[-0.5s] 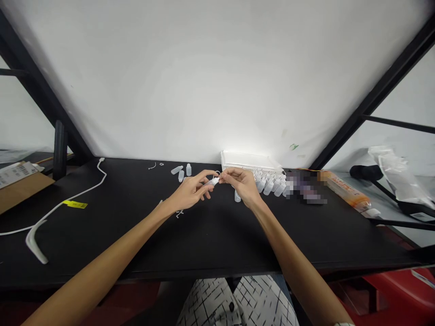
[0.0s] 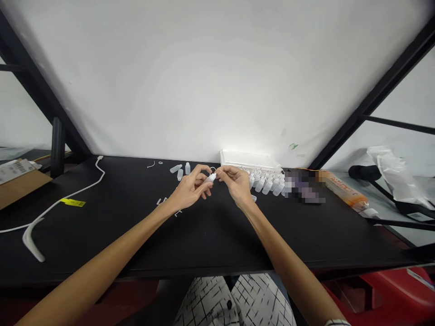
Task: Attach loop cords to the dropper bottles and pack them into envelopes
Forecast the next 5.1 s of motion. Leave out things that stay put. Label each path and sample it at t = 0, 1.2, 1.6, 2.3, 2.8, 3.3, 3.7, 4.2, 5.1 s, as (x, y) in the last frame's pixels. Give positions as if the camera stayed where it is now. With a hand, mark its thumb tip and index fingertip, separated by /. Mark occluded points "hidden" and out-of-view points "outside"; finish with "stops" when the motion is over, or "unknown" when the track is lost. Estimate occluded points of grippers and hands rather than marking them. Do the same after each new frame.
small translucent dropper bottle with white cap and loop: (211, 178) (279, 185) hidden hidden hidden hidden hidden hidden hidden
small translucent dropper bottle: hidden (184, 181) (183, 182) (178, 166) (185, 168) (205, 183) stops
thin white loop cord: hidden hidden hidden hidden (200, 192) (218, 184) (219, 187) (216, 185) hidden
left hand: (214, 183)/(213, 173) (175, 174)/(185, 173) (181, 184)/(188, 182) (182, 166)/(180, 164) (189, 169)/(187, 166) (208, 186)/(208, 183) (211, 188)/(210, 183) (210, 187)/(212, 184) (209, 177)/(215, 182)
right hand: (217, 169)/(216, 173) (269, 178)/(267, 177) (254, 174)/(250, 175) (179, 200)/(177, 198) (198, 183)/(196, 185) (218, 181)/(217, 182) (219, 181)/(212, 181) (218, 182)/(209, 181) (213, 187)/(209, 185)

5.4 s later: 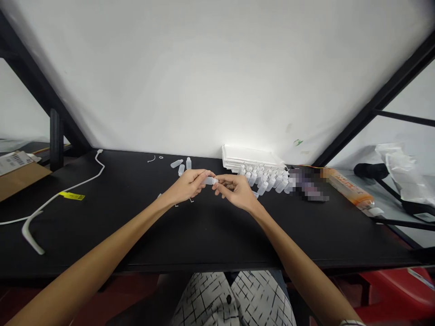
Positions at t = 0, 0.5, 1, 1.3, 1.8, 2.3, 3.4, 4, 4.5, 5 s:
small translucent dropper bottle: (209, 181) (212, 180) (212, 180) (213, 180) (213, 177) (213, 180) (187, 162) (194, 171) (199, 178) (201, 182)
small white bottle cap: hidden hidden hidden hidden hidden hidden hidden (214, 171) (206, 175) (206, 179)
left hand: (211, 172)/(217, 179) (213, 177)/(219, 176) (213, 180)/(222, 175) (212, 181)/(225, 174) (213, 181)/(218, 170) (211, 182)/(219, 178) (190, 157)/(195, 158) (209, 173)/(199, 177) (207, 179)/(202, 185) (206, 182)/(205, 186)
right hand: (215, 184)/(211, 184) (216, 181)/(213, 179) (217, 181)/(216, 181) (217, 179)/(218, 179) (219, 179)/(218, 172) (216, 180)/(214, 175) (191, 184)/(192, 185) (214, 172)/(214, 172) (207, 175)/(205, 174) (206, 172)/(215, 188)

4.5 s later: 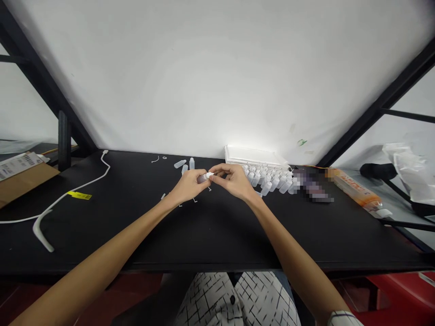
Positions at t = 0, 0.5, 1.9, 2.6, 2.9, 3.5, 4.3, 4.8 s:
small translucent dropper bottle: (203, 178) (204, 182) (206, 180) (206, 182) (203, 179) (193, 167) (203, 174) (204, 174)
thin white loop cord: (209, 187) hidden hidden hidden (196, 199) (204, 172) (214, 173) (215, 174)
small white bottle cap: (209, 175) (209, 179) (212, 178) (211, 179) (209, 176) (194, 161) (208, 170) (208, 171)
left hand: (211, 180)/(205, 185) (210, 182)/(208, 187) (208, 181)/(204, 186) (206, 182)/(203, 189) (209, 179)/(204, 185) (210, 164)/(199, 172) (214, 172)/(211, 180) (215, 172)/(212, 180)
right hand: (211, 176)/(208, 175) (209, 173)/(218, 188) (210, 178)/(210, 176) (209, 181)/(210, 184) (212, 171)/(215, 184) (210, 171)/(209, 173) (216, 166)/(216, 169) (216, 167)/(215, 170)

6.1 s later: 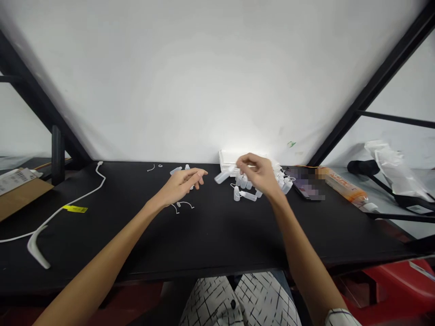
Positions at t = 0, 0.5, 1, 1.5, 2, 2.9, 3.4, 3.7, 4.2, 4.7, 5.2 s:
small translucent dropper bottle: (180, 177) (180, 177) (180, 177) (172, 177) (186, 174) (197, 182) (198, 184) (199, 183) (199, 182) (204, 180) (202, 180)
thin white loop cord: (186, 203) (186, 203) (186, 203) (182, 204) (196, 200) (208, 183) (209, 186) (205, 187) (205, 182) hidden hidden
left hand: (204, 173)/(208, 179) (179, 173)/(179, 175) (169, 181)/(183, 175) (176, 176)/(175, 175) (192, 174)/(190, 171) (199, 184)/(201, 180) (201, 187)/(205, 182) (202, 184)/(206, 180) (201, 183)/(207, 179) (204, 179)/(210, 174) (203, 172)/(202, 177)
right hand: (238, 164)/(238, 167) (259, 173)/(257, 176) (256, 171)/(253, 174) (187, 202)/(189, 199) (199, 186)/(195, 188) (209, 177)/(204, 179) (210, 180)/(207, 185) (210, 180)/(209, 178) (208, 177)/(202, 179) (208, 178)/(203, 182) (206, 181)/(203, 174)

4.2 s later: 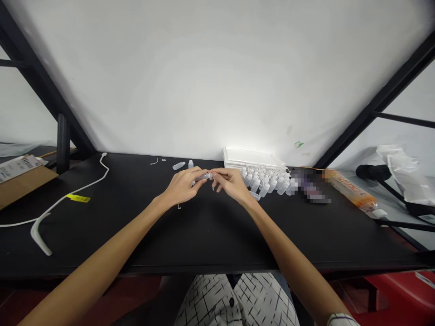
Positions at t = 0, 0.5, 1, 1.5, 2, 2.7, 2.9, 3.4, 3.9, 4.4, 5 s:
left hand: (204, 179)/(210, 175) (208, 175)/(213, 171) (208, 167)/(206, 173) (210, 170)/(203, 175) (206, 167)/(201, 176) (212, 177)/(209, 171) (211, 179)/(210, 169) (208, 180)/(209, 179) (209, 175)/(211, 169) (211, 177)/(213, 173) (210, 180)/(216, 176)
right hand: (212, 173)/(206, 175) (213, 174)/(207, 178) (210, 176)/(207, 170) (212, 180)/(208, 177) (210, 181)/(204, 178) (213, 176)/(211, 173) (212, 176)/(210, 174) (210, 178)/(214, 178) (214, 172)/(214, 168) (213, 176)/(210, 174) (214, 175)/(214, 176)

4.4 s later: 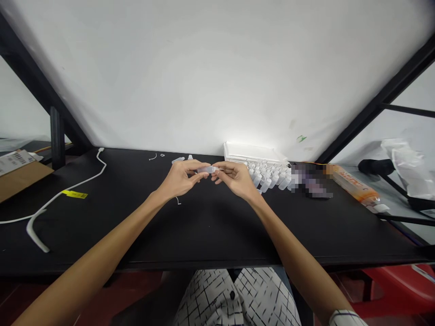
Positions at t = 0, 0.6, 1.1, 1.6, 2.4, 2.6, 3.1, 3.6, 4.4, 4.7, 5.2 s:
small translucent dropper bottle: (207, 170) (208, 174) (208, 171) (206, 171) (206, 173) (207, 172) (208, 170) (209, 174) (207, 167) (208, 171) (177, 151)
left hand: (211, 172)/(213, 168) (210, 175)/(216, 171) (211, 173)/(216, 169) (211, 173)/(213, 168) (211, 176)/(215, 172) (210, 175)/(216, 169) (209, 172)/(215, 165) (209, 175)/(218, 172) (208, 170)/(212, 165) (212, 177)/(214, 166) (184, 146)/(180, 143)
right hand: (213, 171)/(210, 169) (214, 170)/(214, 171) (216, 169)/(215, 168) (215, 170)/(212, 166) (213, 173)/(211, 171) (215, 172)/(212, 171) (215, 168)/(213, 165) (213, 173)/(213, 173) (221, 163)/(221, 159) (218, 166)/(220, 163) (205, 179)/(205, 178)

